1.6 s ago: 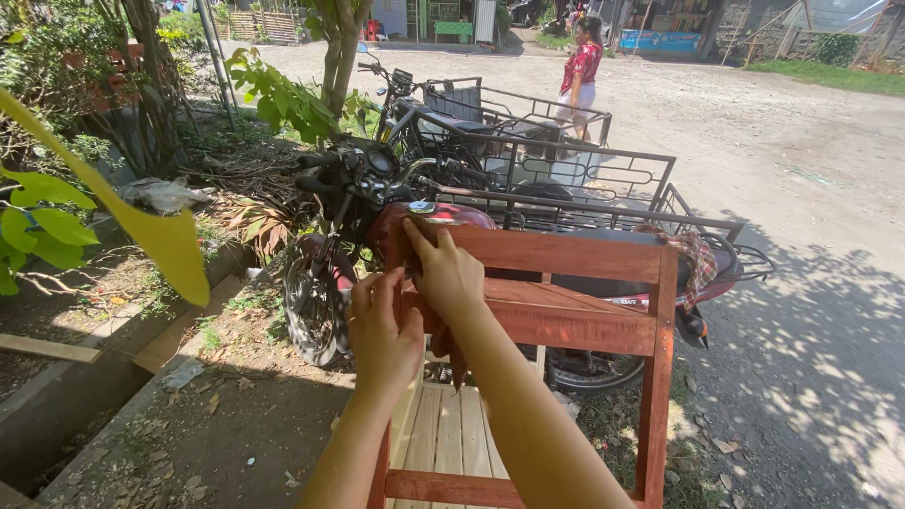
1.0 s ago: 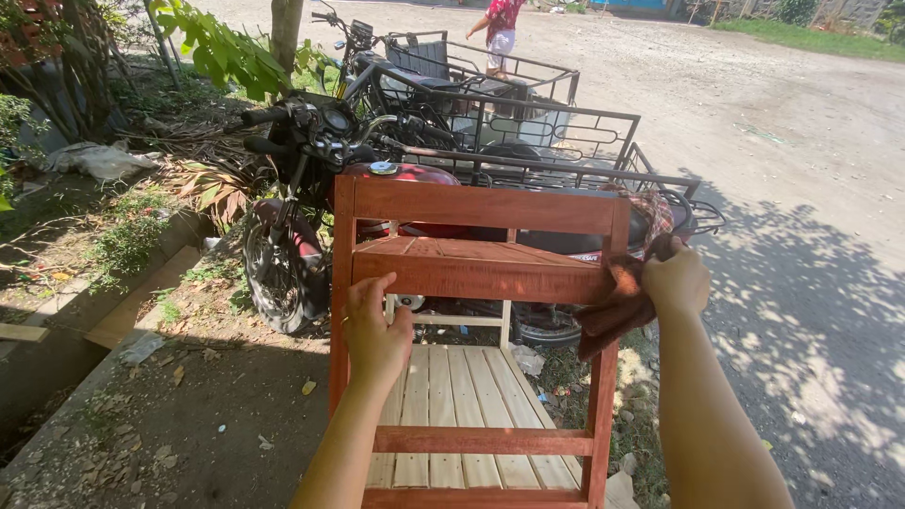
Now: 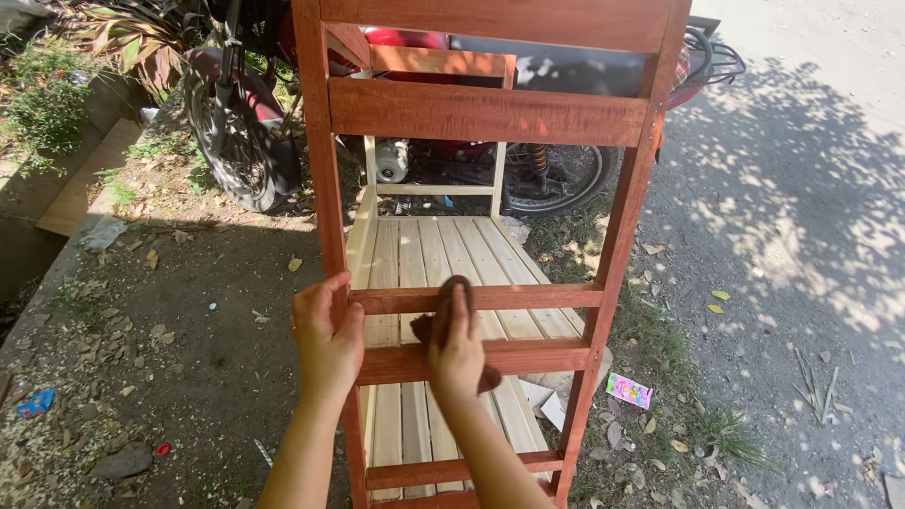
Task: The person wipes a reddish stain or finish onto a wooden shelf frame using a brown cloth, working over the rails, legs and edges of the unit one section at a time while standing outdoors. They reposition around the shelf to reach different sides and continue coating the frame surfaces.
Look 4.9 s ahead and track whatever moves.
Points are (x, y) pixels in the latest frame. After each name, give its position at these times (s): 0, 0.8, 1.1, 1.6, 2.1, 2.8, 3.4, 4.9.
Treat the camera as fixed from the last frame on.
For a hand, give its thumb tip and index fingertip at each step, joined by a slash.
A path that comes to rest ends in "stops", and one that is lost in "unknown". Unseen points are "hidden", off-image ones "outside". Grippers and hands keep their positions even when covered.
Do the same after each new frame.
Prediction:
brown cloth: (447, 322) (574, 329) (370, 322) (382, 325) (557, 312) (405, 349) (541, 371) (556, 381)
left hand: (356, 305)/(348, 275) (376, 329)/(367, 303) (335, 340)/(325, 310) (330, 341)/(318, 313) (393, 331)/(387, 302) (347, 356)/(342, 330) (385, 346)/(383, 324) (470, 334)/(472, 315)
right hand: (437, 321)/(462, 287) (578, 320)/(602, 289) (365, 348)/(371, 293) (369, 293)/(362, 276) (544, 273)/(537, 261) (416, 374)/(406, 325) (545, 344)/(555, 331) (567, 383)/(563, 348)

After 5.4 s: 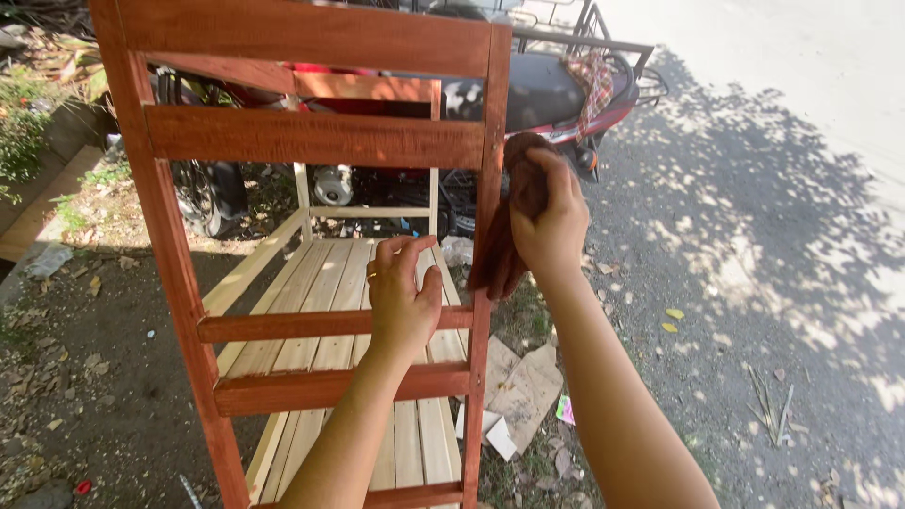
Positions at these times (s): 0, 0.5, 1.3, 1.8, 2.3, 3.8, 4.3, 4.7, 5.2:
brown cloth: (509, 212) (479, 111) (484, 78) (470, 151) (475, 276) outside outside outside (421, 506)
left hand: (435, 270)/(433, 241) (443, 227)/(438, 196) (435, 194)/(426, 161) (433, 236)/(425, 208) (419, 330)/(415, 303) outside/(423, 494) outside outside outside
right hand: (523, 195)/(536, 154) (477, 69)/(498, 14) (472, 62)/outside (470, 127)/(479, 74) (480, 283)/(477, 247) outside outside outside (406, 504)/(454, 488)

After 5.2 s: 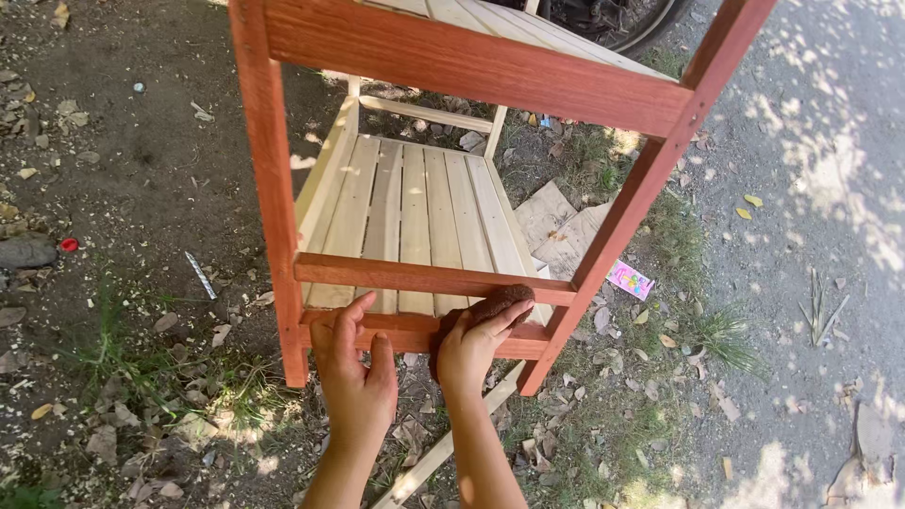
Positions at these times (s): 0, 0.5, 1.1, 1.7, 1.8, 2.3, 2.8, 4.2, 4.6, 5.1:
brown cloth: (488, 314) (239, 302) (316, 309) (364, 331) (422, 328) (299, 309) (376, 350) (389, 329) (424, 367) (331, 356)
left hand: (379, 334)/(372, 297) (254, 305)/(241, 273) (240, 325)/(229, 283) (267, 313)/(260, 272) (265, 314)/(259, 273) (276, 316)/(271, 278) (306, 344)/(300, 310) (346, 343)/(343, 314) (257, 331)/(252, 300) (245, 319)/(238, 289)
right hand: (467, 310)/(534, 300) (243, 324)/(299, 278) (347, 333)/(321, 283) (389, 347)/(373, 293) (432, 354)/(439, 299) (275, 347)/(302, 292) (397, 367)/(372, 357) (354, 350)/(404, 311) (430, 367)/(455, 328) (354, 346)/(351, 286)

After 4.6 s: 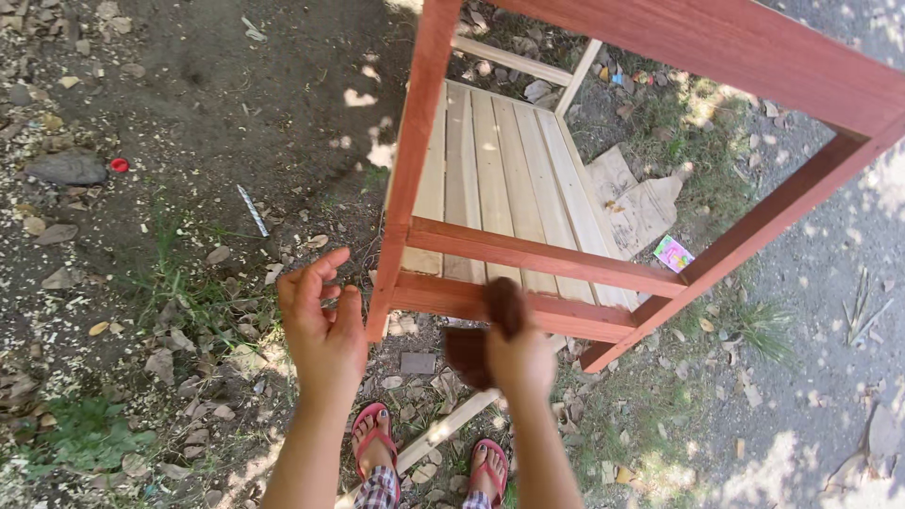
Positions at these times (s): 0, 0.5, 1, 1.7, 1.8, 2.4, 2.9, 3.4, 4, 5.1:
brown cloth: (488, 332) (416, 319) (402, 245) (377, 372) (379, 375) (392, 364) (395, 330) (417, 380) (393, 356) outside
left hand: (349, 288)/(346, 256) (337, 275)/(332, 244) (319, 281)/(313, 249) (316, 310)/(315, 280) (320, 307)/(319, 277) (332, 303)/(332, 274) (345, 302)/(347, 272) (348, 305)/(349, 278) (338, 317)/(338, 291) (402, 95)/(362, 61)
right hand: (495, 334)/(521, 297) (438, 311)/(443, 250) (395, 268)/(429, 199) (371, 401)/(385, 347) (377, 406)/(383, 350) (396, 395)/(394, 345) (397, 372)/(395, 318) (425, 361)/(434, 336) (395, 336)/(395, 320) outside

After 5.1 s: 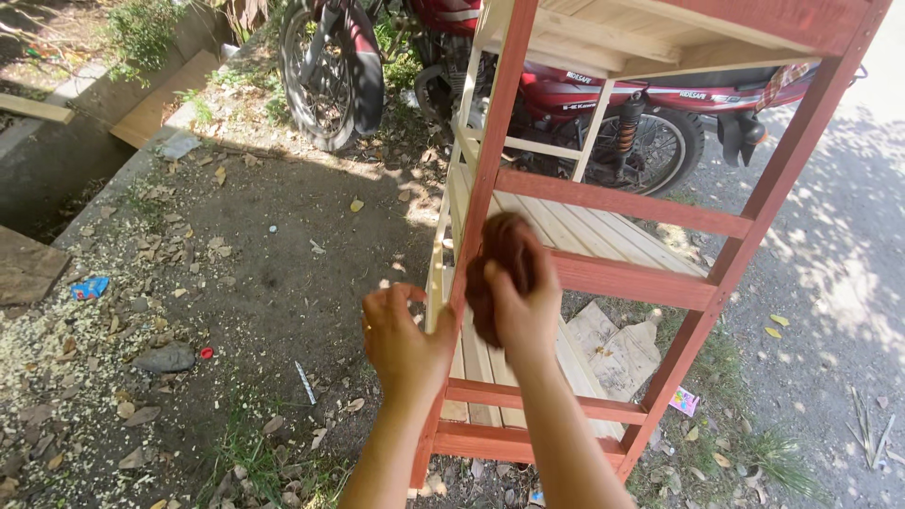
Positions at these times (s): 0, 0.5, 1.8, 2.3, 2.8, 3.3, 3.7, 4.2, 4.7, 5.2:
brown cloth: (498, 269) (469, 252) (492, 413) (706, 365) (747, 330) (563, 206) (481, 115) (503, 158) (473, 106) (472, 173)
left hand: (443, 316)/(421, 301) (419, 319)/(408, 304) (458, 354)/(452, 339) (618, 363)/(608, 326) (647, 327)/(659, 290) (546, 195)/(551, 165) (465, 150)/(455, 128) (447, 127)/(436, 114) (428, 167)/(421, 145) (444, 139)/(434, 116)
right hand: (494, 270)/(519, 231) (450, 269)/(468, 226) (489, 424)/(499, 369) (700, 367)/(769, 288) (749, 326)/(802, 244) (578, 167)/(561, 153) (495, 62)/(489, 60) (496, 65)/(490, 60) (501, 45)/(488, 47) (465, 139)/(474, 113)

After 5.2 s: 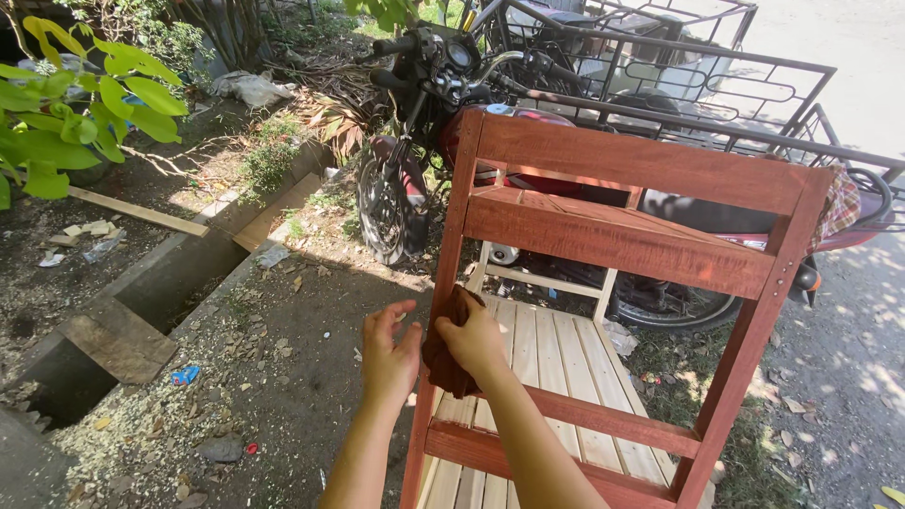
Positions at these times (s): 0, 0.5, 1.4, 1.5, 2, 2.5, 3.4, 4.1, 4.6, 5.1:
brown cloth: (448, 346) (466, 386) (466, 314) (469, 289) (462, 377) (567, 401) (757, 329) (712, 383) (740, 345) (715, 497)
left hand: (417, 324)/(411, 305) (417, 329)/(415, 311) (398, 353)/(394, 333) (389, 359)/(384, 340) (423, 331)/(419, 313) (509, 332)/(507, 312) (700, 389)/(701, 369) (621, 369)/(625, 350) (601, 375)/(603, 357) (590, 394)/(595, 374)
right hand: (440, 320)/(458, 290) (440, 367)/(451, 356) (475, 279)/(466, 271) (487, 256)/(485, 250) (448, 344)/(452, 332) (557, 389)/(549, 377) (731, 325)/(735, 311) (703, 381)/(709, 365) (743, 334)/(739, 316) (701, 473)/(700, 439)

